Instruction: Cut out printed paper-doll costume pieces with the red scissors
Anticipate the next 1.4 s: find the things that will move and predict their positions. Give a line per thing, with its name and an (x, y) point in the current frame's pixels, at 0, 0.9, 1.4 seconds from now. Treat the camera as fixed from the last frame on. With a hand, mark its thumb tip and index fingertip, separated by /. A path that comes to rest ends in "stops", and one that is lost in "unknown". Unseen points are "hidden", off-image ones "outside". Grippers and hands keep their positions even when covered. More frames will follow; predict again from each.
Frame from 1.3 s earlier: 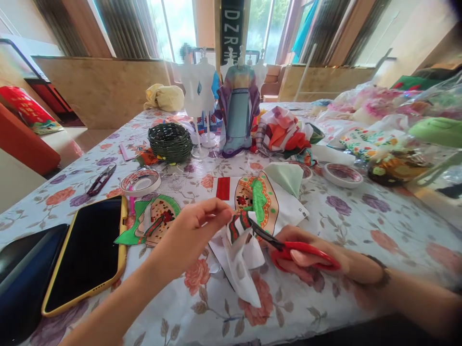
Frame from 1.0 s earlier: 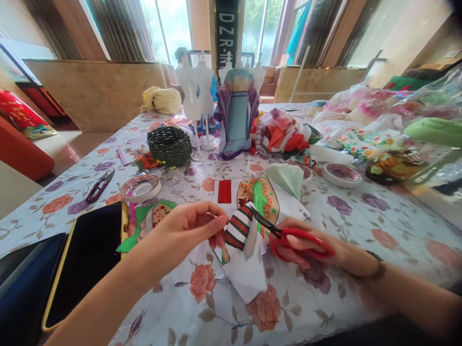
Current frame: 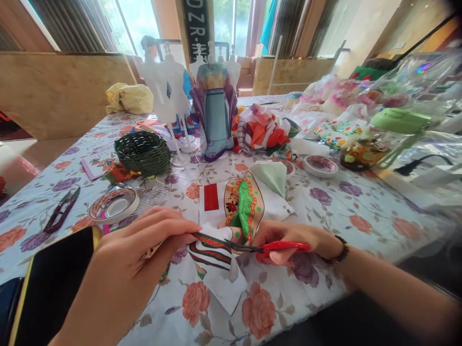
red-handled scissors: (271, 250) (276, 257) (276, 260)
white printed costume sheet with striped piece: (217, 255) (219, 265) (216, 263)
left hand: (187, 236)/(201, 238) (208, 233)/(207, 250) (233, 273)/(234, 244)
right hand: (270, 264)/(289, 264) (277, 273)/(294, 273) (273, 277)/(295, 277)

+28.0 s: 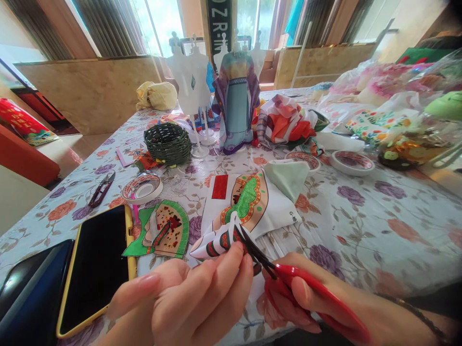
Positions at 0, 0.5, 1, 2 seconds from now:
red-handled scissors: (292, 284) (293, 284) (293, 282) (293, 258)
white printed costume sheet with striped piece: hidden hidden (222, 241) (241, 247)
right hand: (298, 289)/(311, 320) (297, 286)/(310, 319) (300, 286)/(308, 319) (304, 276)/(303, 267)

